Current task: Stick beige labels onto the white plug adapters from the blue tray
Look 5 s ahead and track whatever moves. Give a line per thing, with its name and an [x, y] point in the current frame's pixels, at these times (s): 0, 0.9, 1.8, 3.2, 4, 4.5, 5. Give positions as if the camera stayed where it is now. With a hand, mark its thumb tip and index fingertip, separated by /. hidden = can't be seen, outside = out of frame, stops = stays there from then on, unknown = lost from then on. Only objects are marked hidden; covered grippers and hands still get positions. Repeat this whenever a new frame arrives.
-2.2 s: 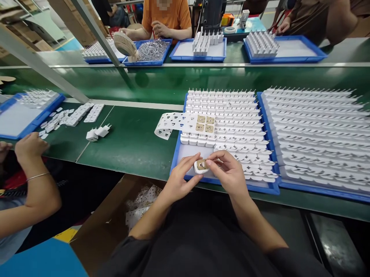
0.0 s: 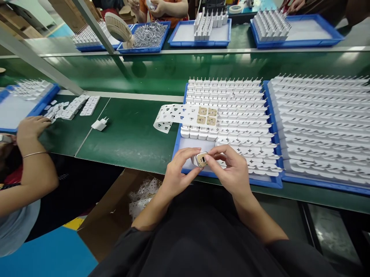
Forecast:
white label backing sheet: [185, 115] [185, 115] [185, 115] [185, 115] [185, 115] [195, 115] [194, 138]
white plug adapter: [199, 160] [209, 156] [206, 157] [152, 139] [104, 125] stops
beige label: [202, 159] [211, 156] [207, 158] [168, 191] hidden hidden hidden
left hand: [201, 166]/[201, 152] [203, 162]/[204, 152] [207, 160]/[204, 153] [156, 141]/[146, 130] [137, 112]/[133, 109] [198, 114]/[195, 108] [213, 130]/[208, 128]
right hand: [207, 156]/[209, 156] [199, 160]/[207, 151] [208, 153]/[205, 149] [166, 185]/[163, 187] [165, 199]/[155, 197] [231, 143]/[226, 139] [217, 121]/[211, 120]

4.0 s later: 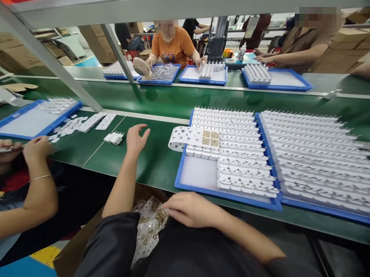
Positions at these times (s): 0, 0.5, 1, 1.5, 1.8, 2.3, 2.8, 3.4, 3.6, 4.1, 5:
white label backing sheet: [194, 137] [199, 136] [201, 155] [201, 155] [208, 153] [200, 139] [193, 136] stops
white plug adapter: hidden hidden hidden hidden hidden [227, 184] [224, 183] [216, 182] [209, 178] [215, 175] [217, 176]
beige label: hidden hidden hidden hidden [221, 155] [242, 157] [246, 164] [233, 172] [232, 173] [216, 187] [221, 177]
left hand: [149, 130]/[146, 128] [201, 136]/[199, 131] [216, 150]/[212, 148] [217, 143]/[212, 148] [219, 139]/[215, 141] [209, 130]/[210, 127] [222, 190]/[223, 184] [214, 188]/[213, 177] [205, 183]/[209, 174] [219, 185]/[207, 173] [216, 184]/[216, 170]
right hand: [169, 214]/[159, 212] [231, 162]/[226, 159] [219, 143]/[214, 142] [220, 148]/[216, 149] [231, 154]/[230, 155] [247, 158]/[250, 154] [250, 164]/[251, 165] [240, 174]/[239, 173] [239, 175]/[238, 174] [222, 183]/[221, 183] [227, 173]/[228, 173]

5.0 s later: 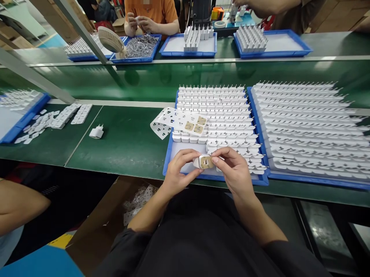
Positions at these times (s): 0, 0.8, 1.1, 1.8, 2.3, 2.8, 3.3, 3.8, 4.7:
white plug adapter: [200, 162] [200, 161] [199, 160] [198, 157] [195, 157] [194, 158] [193, 158] [194, 161] [99, 128]
beige label: [206, 162] [204, 161] [202, 161] [199, 157] [199, 157] [195, 159] [197, 164] [196, 162] hidden
left hand: [202, 169]/[201, 155] [201, 168]/[200, 154] [201, 168]/[200, 154] [198, 165]/[193, 153] [198, 164]/[187, 149] [198, 165]/[191, 154] [197, 163]/[195, 164] [198, 167]/[190, 159] [105, 132]/[95, 129]
right hand: [212, 157]/[213, 157] [208, 156]/[211, 157] [207, 155]/[209, 157] [197, 164]/[199, 150] [203, 154]/[198, 149] [199, 159]/[193, 150] [198, 157]/[194, 156] [199, 160]/[194, 152] [150, 202]/[139, 197]

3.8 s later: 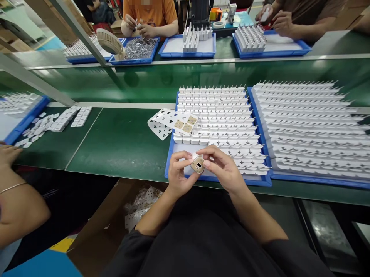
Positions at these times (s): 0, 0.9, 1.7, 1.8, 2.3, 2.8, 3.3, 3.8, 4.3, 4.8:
white label backing sheet: [173, 122] [173, 122] [173, 122] [173, 122] [181, 122] [176, 124] [176, 123] stops
white plug adapter: [197, 163] [99, 131] stops
white plug adapter: hidden hidden hidden hidden hidden hidden hidden [214, 159] [211, 158] [206, 157]
beige label: hidden hidden hidden hidden hidden hidden [182, 116] [225, 125] [240, 149] [224, 157]
left hand: [201, 169]/[193, 161] [105, 134]/[95, 132] [174, 137]/[174, 138] [175, 130]/[176, 131] [182, 117]/[182, 115] [178, 114]/[177, 107] [181, 110]/[179, 105] [191, 110]/[190, 100] [206, 161]/[207, 158] [206, 164]/[205, 155]
right hand: [202, 162]/[196, 154] [152, 205]/[140, 200] [216, 158]/[215, 156] [213, 159]/[212, 155] [201, 126]/[198, 123] [188, 114]/[182, 112] [185, 111]/[182, 114] [228, 126]/[227, 126] [244, 151]/[245, 149] [230, 159]/[230, 159]

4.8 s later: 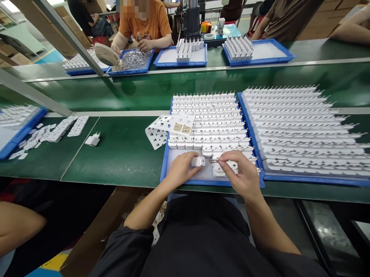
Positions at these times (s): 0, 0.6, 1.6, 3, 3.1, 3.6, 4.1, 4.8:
white plug adapter: [198, 162] [193, 169] [180, 169] [180, 167] [181, 165] [180, 164] [184, 163] [182, 167]
beige label: [214, 161] [194, 174] [186, 169] [184, 169] [184, 167] [184, 165] [189, 163] [186, 167]
left hand: [201, 168]/[199, 159] [200, 178]/[200, 154] [193, 172]/[190, 160] [190, 170]/[189, 158] [188, 168]/[187, 156] [191, 165]/[186, 153] [190, 163]/[187, 156] [190, 164]/[185, 156]
right hand: [221, 162]/[220, 162] [197, 169]/[198, 169] [190, 164]/[192, 163] [188, 163]/[189, 159] [185, 166]/[186, 159] [186, 157]/[187, 158] [186, 164]/[190, 158] [189, 163]/[188, 159]

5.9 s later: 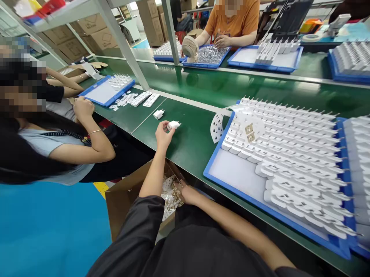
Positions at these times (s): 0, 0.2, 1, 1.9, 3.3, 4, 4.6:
white label backing sheet: [236, 122] [236, 122] [255, 118] [244, 138] stops
white plug adapter: [173, 125] [163, 116] [168, 118] stops
beige label: hidden hidden hidden hidden [311, 181] [296, 181] [258, 183]
left hand: [174, 128]/[170, 123] [165, 118]/[159, 116] [260, 126]/[255, 97] [261, 152]/[261, 143] [273, 178]/[279, 172] [253, 176]/[256, 167] [258, 184]/[249, 165]
right hand: [180, 195]/[173, 187] [184, 201]/[177, 195] [272, 161]/[266, 155] [272, 155]/[271, 149] [328, 190]/[330, 189] [310, 188]/[312, 186] [266, 182]/[266, 182]

